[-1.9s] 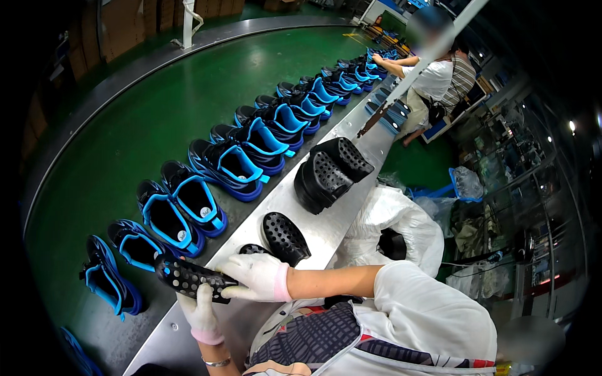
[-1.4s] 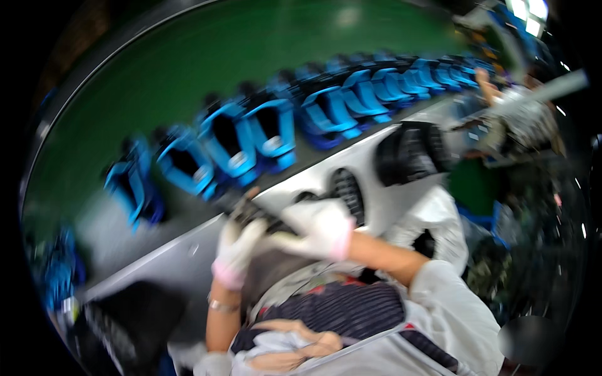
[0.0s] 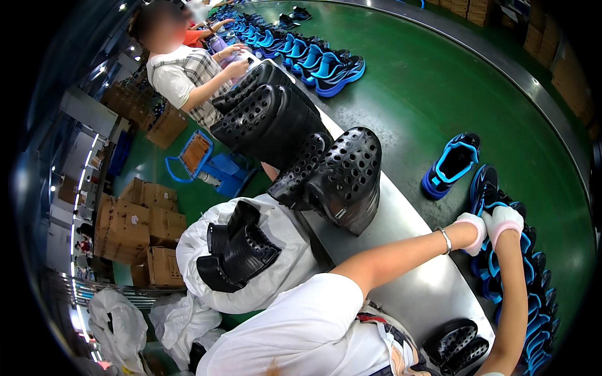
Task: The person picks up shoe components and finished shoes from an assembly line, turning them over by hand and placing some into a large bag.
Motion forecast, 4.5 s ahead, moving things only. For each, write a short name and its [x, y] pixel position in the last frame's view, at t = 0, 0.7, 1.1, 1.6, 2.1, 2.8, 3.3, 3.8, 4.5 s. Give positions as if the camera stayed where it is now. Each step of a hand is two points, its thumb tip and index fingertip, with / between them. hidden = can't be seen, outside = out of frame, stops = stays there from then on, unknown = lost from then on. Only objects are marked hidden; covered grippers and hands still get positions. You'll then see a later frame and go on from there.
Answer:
black perforated shoe insert: [450, 339] [450, 339] [450, 339] [450, 339] [450, 339] [448, 329] [450, 327] [450, 331] [462, 331]
black and blue sneaker: [483, 195] [481, 191] [479, 193] [473, 177] [461, 178] [466, 185] stops
black and blue sneaker: [495, 238] [495, 238] [495, 238] [495, 238] [495, 238] [483, 228] [492, 237] stops
left hand: [469, 248]/[467, 242] [468, 245]/[465, 239] [470, 243]/[466, 236] [456, 194]/[453, 190] [462, 225]/[469, 201] [475, 260]/[478, 246] [458, 275]/[476, 257] [453, 297]/[465, 284] [456, 298]/[467, 283]
right hand: [486, 214]/[494, 217] [486, 203]/[491, 205] [487, 202]/[491, 202] [491, 334]/[496, 326] [473, 360]/[478, 356] [424, 351]/[446, 346] [427, 349]/[446, 346] [429, 351]/[450, 349] [441, 355]/[462, 349]

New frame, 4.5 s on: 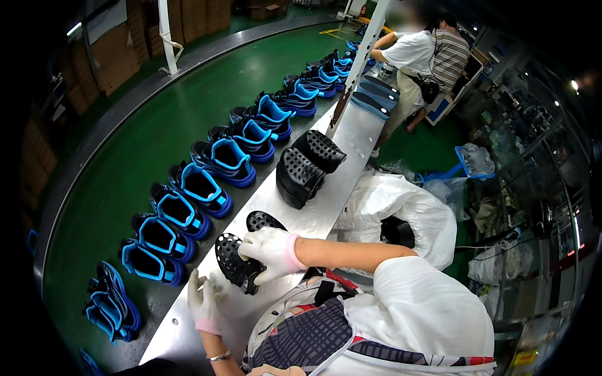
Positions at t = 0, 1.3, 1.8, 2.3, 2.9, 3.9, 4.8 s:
black perforated shoe insert: [237, 261] [175, 258] hidden hidden hidden hidden hidden
black perforated shoe insert: [264, 224] [264, 224] [264, 224] [264, 224] [264, 224] [265, 239] [226, 264]
black and blue sneaker: [152, 263] [152, 263] [135, 263] [130, 277] [130, 291] [124, 311] [124, 311]
black and blue sneaker: [164, 238] [164, 238] [164, 238] [164, 238] [164, 238] [139, 270] [137, 278]
left hand: [207, 283]/[197, 270] [175, 273]/[159, 265] [178, 282]/[175, 281] [176, 293]/[167, 288] [154, 299]/[142, 294] [172, 288]/[150, 277] [199, 291]/[199, 269]
right hand: [260, 281]/[249, 258] [171, 270]/[187, 253] [154, 278]/[148, 273] [149, 293]/[144, 291] [196, 260]/[197, 251] [290, 250]/[280, 235] [263, 280]/[251, 259]

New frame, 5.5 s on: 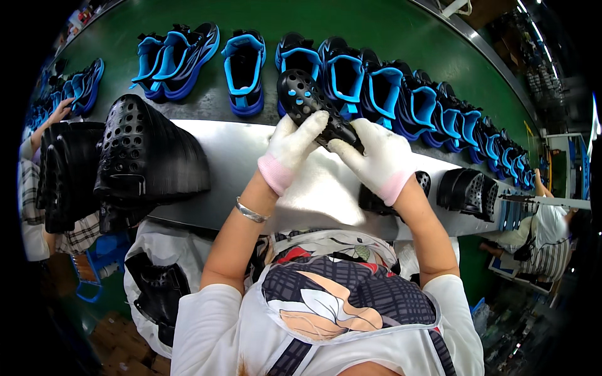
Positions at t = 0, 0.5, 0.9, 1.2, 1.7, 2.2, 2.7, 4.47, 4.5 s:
black perforated shoe insert: [315, 111] [318, 76] [322, 81] hidden hidden hidden hidden hidden hidden
black perforated shoe insert: [373, 198] [373, 198] [373, 198] [373, 198] [373, 198] [373, 198] [398, 186] [358, 106] [355, 102]
black and blue sneaker: [297, 64] [295, 63] [295, 66] [288, 60] [284, 60] [281, 61] [267, 67] stops
black and blue sneaker: [342, 77] [342, 77] [342, 77] [342, 77] [342, 77] [342, 77] [319, 74] [324, 68] [324, 68]
left hand: [322, 115]/[327, 112] [316, 100]/[308, 96] [315, 103]/[310, 98] [310, 106]/[304, 105] [305, 108]/[297, 109] [299, 105]/[287, 104] [332, 108]/[323, 89] [345, 121]/[337, 100] [343, 123]/[336, 100]
right hand: [334, 146]/[355, 138] [319, 68]/[345, 71] [326, 69]/[356, 72] [285, 78]/[302, 79] [293, 71]/[294, 70] [287, 71]/[289, 71] [421, 178]/[421, 173] [371, 118]/[389, 115] [369, 111]/[388, 108]

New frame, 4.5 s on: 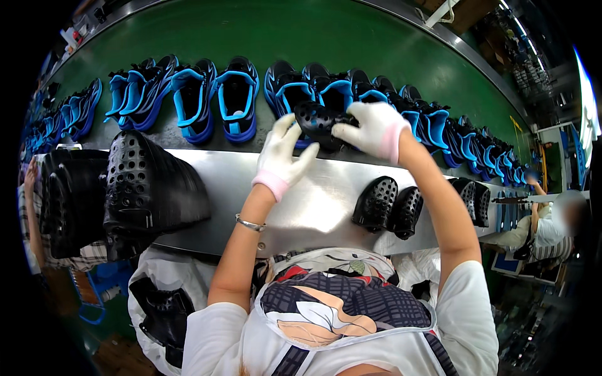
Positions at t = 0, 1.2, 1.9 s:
black and blue sneaker: [289, 94] [282, 90] [278, 103]
left hand: [313, 146]/[305, 124] [301, 144]/[295, 140] [277, 128]/[273, 109]
right hand: [336, 132]/[356, 127] [296, 109]/[294, 108] [404, 143]/[402, 134]

